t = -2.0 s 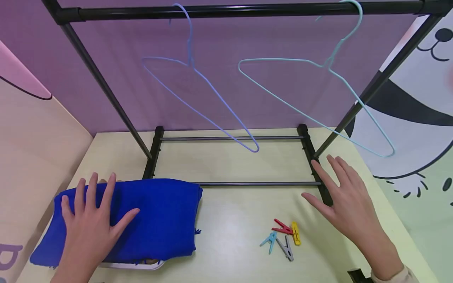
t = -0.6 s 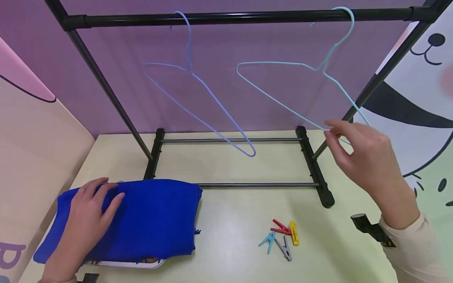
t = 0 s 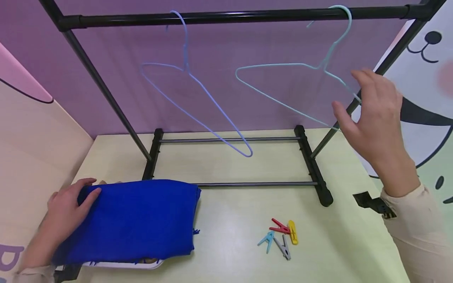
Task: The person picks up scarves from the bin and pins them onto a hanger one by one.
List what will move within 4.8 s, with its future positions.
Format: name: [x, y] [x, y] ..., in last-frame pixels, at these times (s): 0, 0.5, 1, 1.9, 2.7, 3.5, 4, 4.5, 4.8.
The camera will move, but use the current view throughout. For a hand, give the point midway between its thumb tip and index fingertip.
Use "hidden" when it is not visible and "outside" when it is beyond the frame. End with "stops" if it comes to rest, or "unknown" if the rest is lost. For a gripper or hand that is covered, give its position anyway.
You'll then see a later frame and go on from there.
light teal wire hanger: [321, 70] [319, 72] [319, 72] [328, 63] [340, 64] [343, 74] [321, 100] [308, 125] [302, 142]
left hand: [112, 184] [95, 197] [94, 199] [101, 198] [115, 197] [131, 195] [141, 201] [143, 193] [147, 200]
right hand: [348, 91] [344, 98] [345, 95] [356, 86] [367, 90] [376, 100] [352, 121] [336, 144] [329, 161]

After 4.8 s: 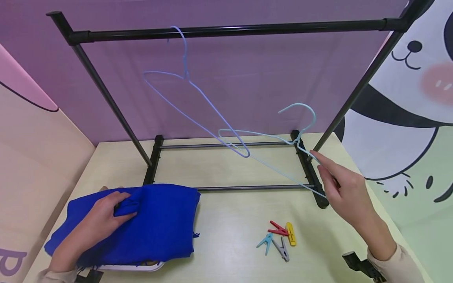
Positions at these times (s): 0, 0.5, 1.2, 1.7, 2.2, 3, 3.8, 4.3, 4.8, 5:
light teal wire hanger: [295, 144] [287, 163] [272, 182] [254, 182] [245, 179] [234, 170] [211, 185] [209, 190] [217, 180] [216, 180]
blue fringed scarf: [130, 225] [129, 225] [131, 224] [140, 223] [148, 220] [162, 211] [166, 204] [163, 210] [160, 212] [159, 213]
left hand: [148, 203] [146, 201] [151, 191] [154, 195] [170, 190] [214, 168] [209, 153] [213, 158] [209, 170] [204, 177]
right hand: [321, 162] [315, 179] [303, 195] [286, 194] [275, 191] [264, 184] [246, 195] [243, 200] [249, 193] [249, 192]

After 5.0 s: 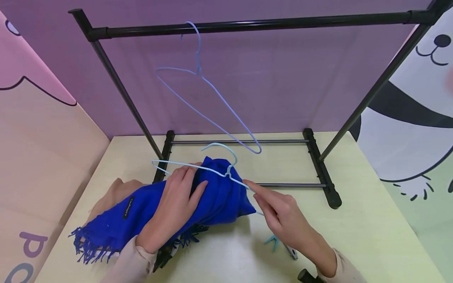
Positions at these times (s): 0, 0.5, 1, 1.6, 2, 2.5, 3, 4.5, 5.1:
light teal wire hanger: [226, 176] [227, 176] [231, 175] [232, 176] [231, 175] [231, 175] [233, 174] [242, 159] [232, 158]
blue fringed scarf: [170, 206] [170, 205] [172, 202] [172, 202] [172, 201] [172, 202] [174, 202] [212, 197] [213, 195]
left hand: [214, 172] [206, 189] [201, 209] [201, 210] [196, 205] [193, 202] [192, 203] [214, 160] [214, 153]
right hand: [259, 189] [258, 188] [262, 188] [263, 189] [262, 189] [261, 188] [264, 187] [271, 177] [264, 176]

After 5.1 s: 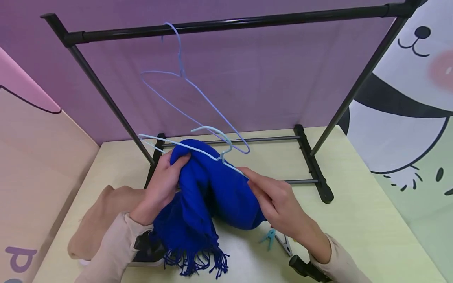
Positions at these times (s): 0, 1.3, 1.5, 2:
light teal wire hanger: [220, 160] [224, 161] [225, 159] [232, 138]
blue fringed scarf: [203, 198] [204, 207] [206, 207] [214, 200]
left hand: [202, 155] [200, 178] [199, 184] [194, 186]
right hand: [253, 177] [255, 176] [258, 176] [267, 157]

